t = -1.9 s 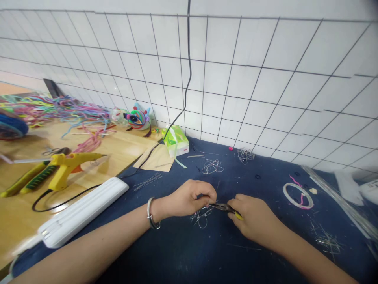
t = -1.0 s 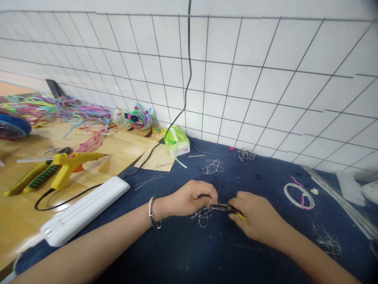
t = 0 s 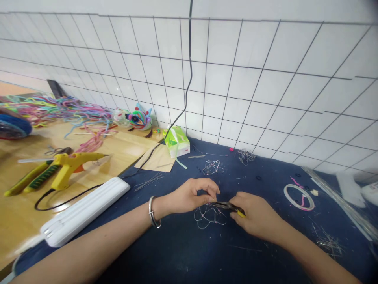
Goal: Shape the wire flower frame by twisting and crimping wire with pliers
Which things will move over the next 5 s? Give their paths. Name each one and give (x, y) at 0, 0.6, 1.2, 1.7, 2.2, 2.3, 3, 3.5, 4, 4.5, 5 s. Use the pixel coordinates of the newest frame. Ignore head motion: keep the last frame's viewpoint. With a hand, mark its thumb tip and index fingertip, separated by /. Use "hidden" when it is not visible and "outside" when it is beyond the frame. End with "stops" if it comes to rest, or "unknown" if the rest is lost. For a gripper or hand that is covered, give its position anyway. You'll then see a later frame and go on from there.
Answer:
small yellow-handled needle-nose pliers: (229, 206) (230, 206) (229, 208) (228, 209) (228, 208) (228, 207) (235, 204) (229, 194) (224, 204) stops
silver wire flower frame: (209, 215) (208, 214) (208, 214) (207, 212) (203, 213) (203, 212) (207, 208) (200, 207) (199, 209) (202, 206) (207, 203)
left hand: (215, 199)/(217, 198) (215, 200)/(219, 195) (216, 202)/(220, 199) (213, 201)/(219, 202) (215, 200)/(219, 198) (215, 199)/(219, 198) (210, 192)/(214, 197) (203, 189)/(206, 194) (201, 189)/(204, 194) (203, 191)/(206, 196) (205, 193)/(209, 198)
right hand: (234, 213)/(232, 212) (236, 214)/(236, 214) (234, 214)/(233, 215) (233, 215)/(234, 215) (232, 214)/(234, 215) (233, 214)/(235, 214) (236, 213)/(235, 209) (228, 202)/(228, 194) (224, 211)/(223, 203) (223, 214)/(223, 206) (224, 213)/(225, 206)

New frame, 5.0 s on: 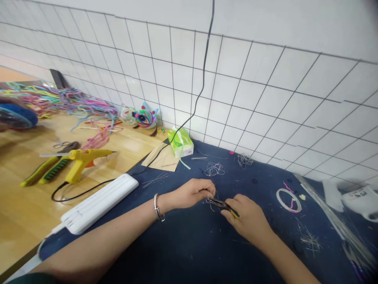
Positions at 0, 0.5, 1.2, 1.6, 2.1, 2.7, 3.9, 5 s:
silver wire flower frame: (213, 202) (213, 204) (211, 206) (213, 210) (213, 209) (212, 209) (213, 213) (206, 214)
left hand: (211, 193)/(214, 198) (210, 192)/(213, 196) (211, 194)/(212, 199) (211, 197)/(213, 202) (212, 196)/(213, 201) (211, 196)/(214, 201) (212, 201)/(212, 206) (211, 201)/(212, 206)
right hand: (226, 211)/(226, 205) (224, 209)/(223, 204) (224, 211)/(224, 208) (226, 213)/(227, 210) (226, 213)/(228, 211) (227, 212)/(228, 211) (226, 216)/(229, 217) (234, 211)/(234, 210)

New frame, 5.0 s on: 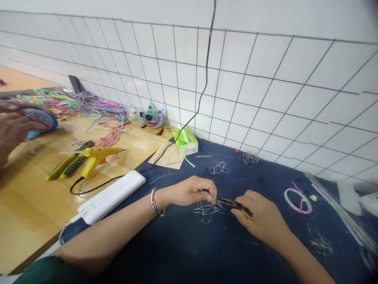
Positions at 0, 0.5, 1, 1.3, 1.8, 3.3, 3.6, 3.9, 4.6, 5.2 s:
small yellow-handled needle-nose pliers: (236, 205) (230, 210) stops
right hand: (237, 210)/(238, 208) (231, 215)/(232, 213) (228, 217)/(229, 216) (227, 219)/(228, 217) (229, 218)/(229, 216) (229, 218)/(231, 220) (229, 218)/(233, 219) stops

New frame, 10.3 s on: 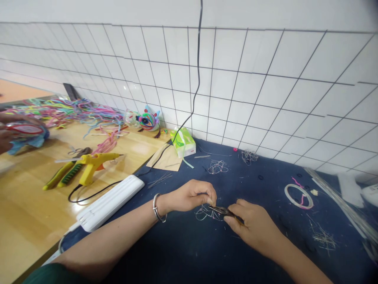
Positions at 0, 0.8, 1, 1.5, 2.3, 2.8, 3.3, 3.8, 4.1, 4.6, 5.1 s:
small yellow-handled needle-nose pliers: (227, 212) (235, 203) (239, 195) (238, 201) (235, 206) stops
silver wire flower frame: (209, 211) (211, 208) (210, 210) (210, 209) (208, 224) (208, 215) (206, 217) (208, 217) (212, 216) (215, 211) (214, 208)
right hand: (229, 217)/(234, 222) (235, 204)/(234, 205) (239, 196)/(240, 192) (237, 199)/(233, 191) (222, 211)/(219, 213) (225, 214)/(217, 212) (223, 204)/(211, 197) (229, 202)/(221, 200) (236, 195)/(227, 194) (231, 194)/(227, 193) (230, 192)/(225, 189)

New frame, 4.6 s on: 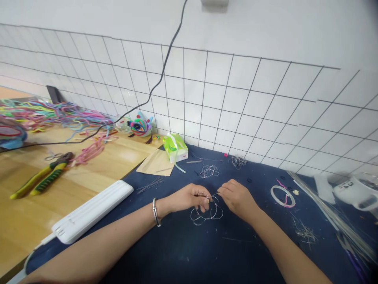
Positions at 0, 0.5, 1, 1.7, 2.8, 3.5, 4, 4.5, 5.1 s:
left hand: (210, 201)/(212, 202) (209, 197)/(212, 198) (211, 197)/(211, 200) (212, 202)/(212, 199) (211, 197)/(209, 193) (210, 193)/(209, 196) (210, 192)/(210, 197) (211, 193)/(209, 197) (212, 198)/(211, 198)

